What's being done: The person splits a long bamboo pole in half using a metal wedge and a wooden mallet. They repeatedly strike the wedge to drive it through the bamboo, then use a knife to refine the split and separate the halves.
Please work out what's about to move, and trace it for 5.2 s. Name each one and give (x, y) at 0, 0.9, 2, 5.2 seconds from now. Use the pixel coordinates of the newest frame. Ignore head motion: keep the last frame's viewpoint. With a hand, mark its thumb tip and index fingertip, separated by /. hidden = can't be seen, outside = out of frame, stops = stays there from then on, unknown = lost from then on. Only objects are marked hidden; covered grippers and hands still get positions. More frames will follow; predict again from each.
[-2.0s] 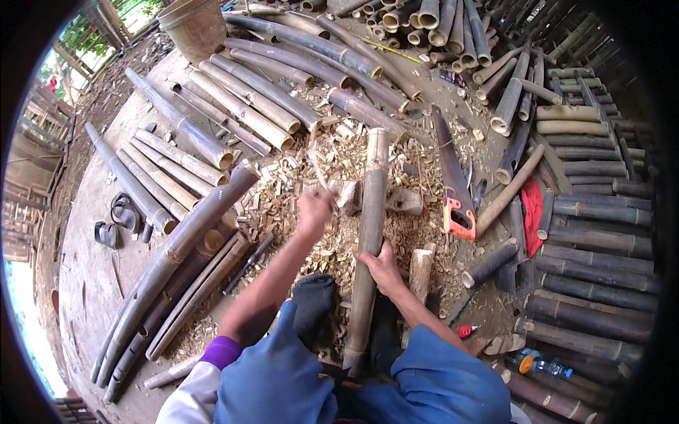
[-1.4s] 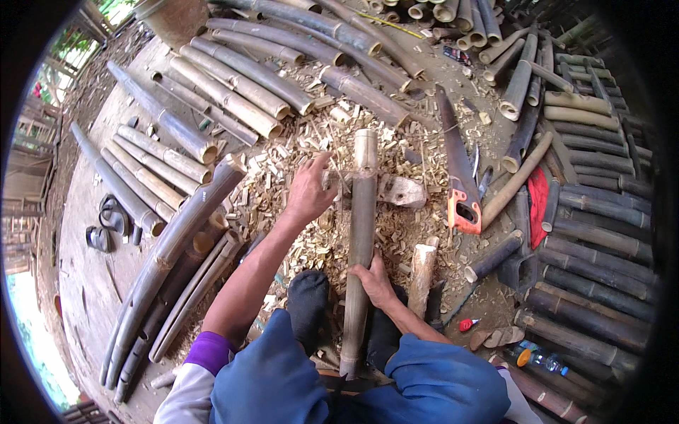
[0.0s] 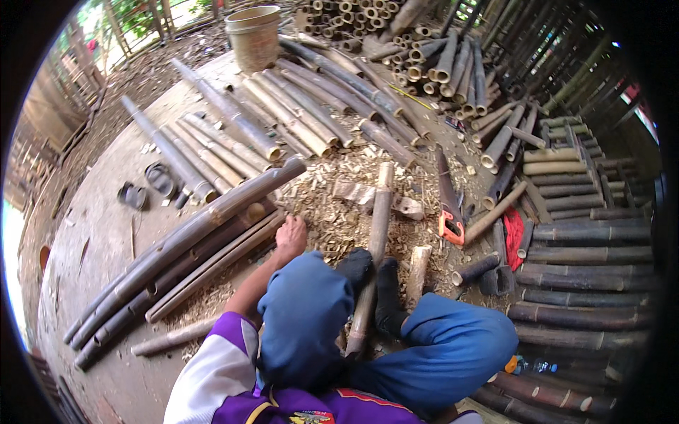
thick wooden log mallet: (417, 276) (474, 164) (465, 163) (504, 90)
left hand: (300, 231)/(297, 227) (421, 138)/(419, 144) (436, 150)/(427, 159) (420, 147)/(413, 158)
right hand: (428, 329)/(432, 322) (463, 182)/(457, 181) (463, 177)/(456, 175) (489, 74)/(500, 71)

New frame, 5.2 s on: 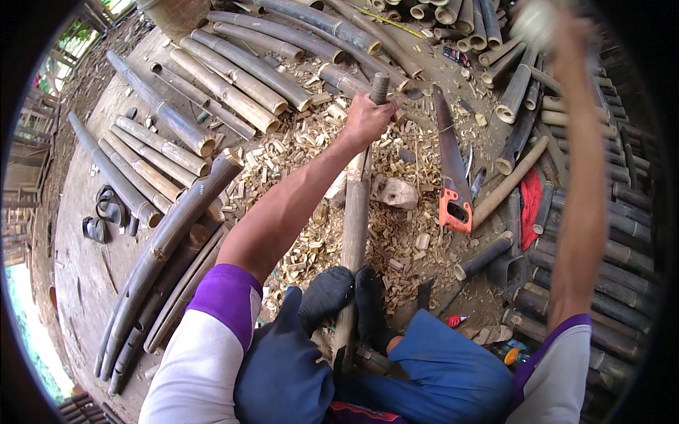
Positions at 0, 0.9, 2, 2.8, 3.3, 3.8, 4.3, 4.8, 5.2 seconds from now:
thick wooden log mallet: (536, 23) (479, 44) (509, 198) (482, 203) (478, 203) (474, 204) (574, 161) (596, 101) (583, 90)
metal chisel knife with round handle: (373, 119) (362, 117) (362, 72) (404, 138) (406, 136) (406, 140) (403, 138) (403, 137) (386, 138)
left hand: (398, 102)/(389, 119) (388, 101)/(381, 116) (389, 38)/(382, 49) (445, 138)/(427, 143) (445, 136)/(424, 142) (449, 143)/(421, 149) (440, 140)/(419, 148) (437, 137)/(420, 143) (423, 133)/(404, 141)
right hand: outside (479, 68)/(475, 43) (498, 224)/(484, 213) (472, 227)/(466, 215) (472, 226)/(464, 214) (468, 226)/(462, 215) (570, 145)/(561, 137) (591, 79)/(582, 79) (585, 63)/(566, 64)

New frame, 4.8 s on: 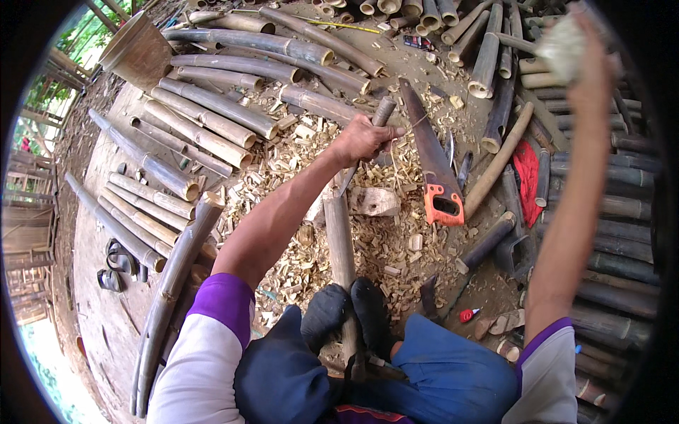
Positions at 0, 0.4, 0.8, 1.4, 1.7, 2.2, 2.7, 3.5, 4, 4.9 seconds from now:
thick wooden log mallet: (562, 48) (542, 39) (421, 98) (485, 156) (474, 157) (468, 163) (468, 163) (415, 84) (433, 89) (502, 137)
metal chisel knife with round handle: (366, 143) (349, 149) (353, 148) (346, 139) (364, 137) (358, 134) (359, 134) (347, 137) (356, 140) (347, 130)
left hand: (401, 135)/(385, 145) (385, 135)/(367, 147) (387, 135)/(376, 150) (382, 119)/(373, 121) (403, 137)/(392, 143) (395, 122)/(382, 135) (396, 127)/(382, 135) (384, 126)/(377, 131) (393, 131)/(381, 142) (381, 115)/(373, 125)
right hand: (548, 23)/(541, 27) (534, 6)/(515, 15) (424, 131)/(437, 104) (482, 182)/(475, 179) (473, 186)/(467, 184) (468, 194)/(463, 183) (467, 194)/(462, 185) (421, 122)/(430, 93) (430, 130)/(441, 100) (499, 172)/(487, 162)

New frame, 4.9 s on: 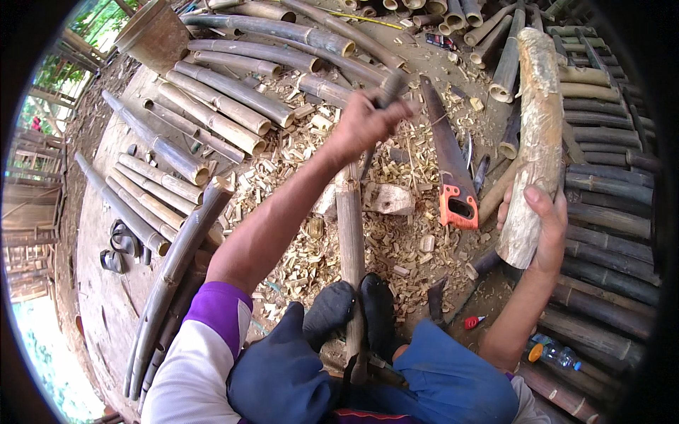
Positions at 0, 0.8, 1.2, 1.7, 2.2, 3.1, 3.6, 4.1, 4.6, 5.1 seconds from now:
thick wooden log mallet: (538, 148) (515, 170) (509, 181) (513, 184) (451, 143) (454, 108) (512, 160) (481, 172) (501, 146) (434, 97)
metal chisel knife with round handle: (380, 122) (390, 146) (401, 180) (400, 176) (395, 183) (385, 129) (426, 194) (371, 164) (373, 169) (376, 175)
left hand: (417, 111)/(407, 120) (427, 130)/(420, 137) (444, 173)/(437, 179) (441, 167)/(439, 173) (433, 183)/(420, 189) (424, 126)/(415, 131) (450, 213)/(435, 209) (413, 142)/(400, 160) (412, 163)/(403, 173) (416, 172)/(402, 183)
right hand: (533, 183)/(520, 172) (512, 202)/(504, 191) (506, 211)/(498, 199) (510, 211)/(501, 201) (467, 175)/(489, 141) (457, 141)/(470, 120) (503, 190)/(506, 173) (475, 212)/(478, 186) (494, 198)/(502, 161) (432, 152)/(446, 97)

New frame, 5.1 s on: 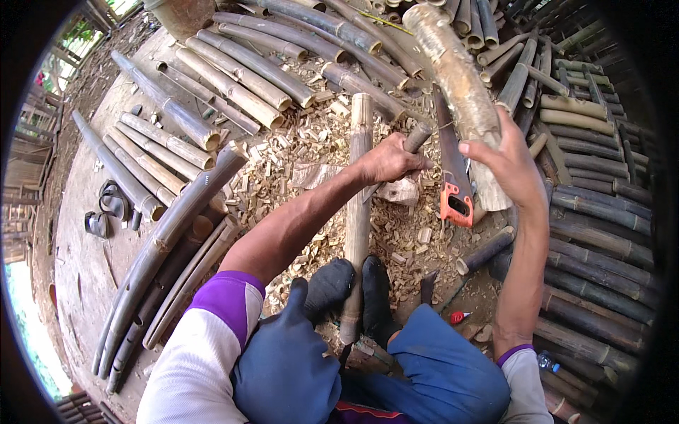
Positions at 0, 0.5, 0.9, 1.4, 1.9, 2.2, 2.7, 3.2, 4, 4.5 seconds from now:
thick wooden log mallet: (467, 101) (457, 130) (533, 151) (533, 189) (520, 194) (578, 169) (475, 155) (524, 192) (482, 207) (485, 199)
metal chisel knife with round handle: (397, 161) (398, 161) (407, 133) (430, 232) (404, 189) (405, 193) (392, 186) (389, 183) (396, 249) (391, 252)
left hand: (434, 164)/(419, 172) (434, 162)/(435, 126) (433, 132)/(425, 131) (450, 245)/(439, 239) (443, 187)/(427, 195) (442, 200)/(426, 206) (418, 182)/(407, 186) (416, 183)/(412, 189) (424, 255)/(413, 263) (422, 259)/(412, 267)
right hand: (462, 143)/(473, 103) (462, 177)/(481, 132) (516, 189)/(518, 165) (524, 214)/(519, 200) (509, 225)/(505, 210) (566, 208)/(557, 191) (472, 200)/(481, 163) (512, 228)/(512, 207) (471, 255)/(485, 217) (480, 253)/(495, 210)

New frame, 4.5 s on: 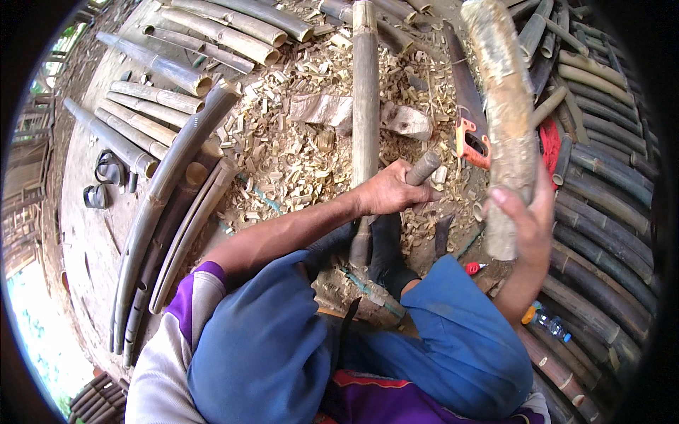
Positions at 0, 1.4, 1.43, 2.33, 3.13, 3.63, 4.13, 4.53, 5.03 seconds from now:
thick wooden log mallet: (509, 125) (517, 71) (554, 61) (496, 98) (537, 170) (593, 129) (595, 45) (487, 106) (562, 114)
metal chisel knife with round handle: (402, 188) (395, 142) (395, 142) (397, 157) (396, 158) (390, 157) (384, 152) (391, 155) (427, 254)
left hand: (438, 196)/(427, 205) (431, 152)/(420, 156) (433, 152)/(422, 156) (433, 171)/(427, 172) (435, 160)/(418, 169) (430, 159)/(415, 169) (419, 156)/(409, 164) (417, 154)/(410, 158) (432, 253)/(425, 246)
right hand: (507, 187)/(521, 142) (534, 152)/(553, 101) (557, 141)/(572, 99) (513, 184)/(523, 128) (511, 221)/(507, 194) (575, 204)/(577, 161) (609, 131)/(595, 80) (504, 206)/(523, 127) (533, 171)/(542, 142)

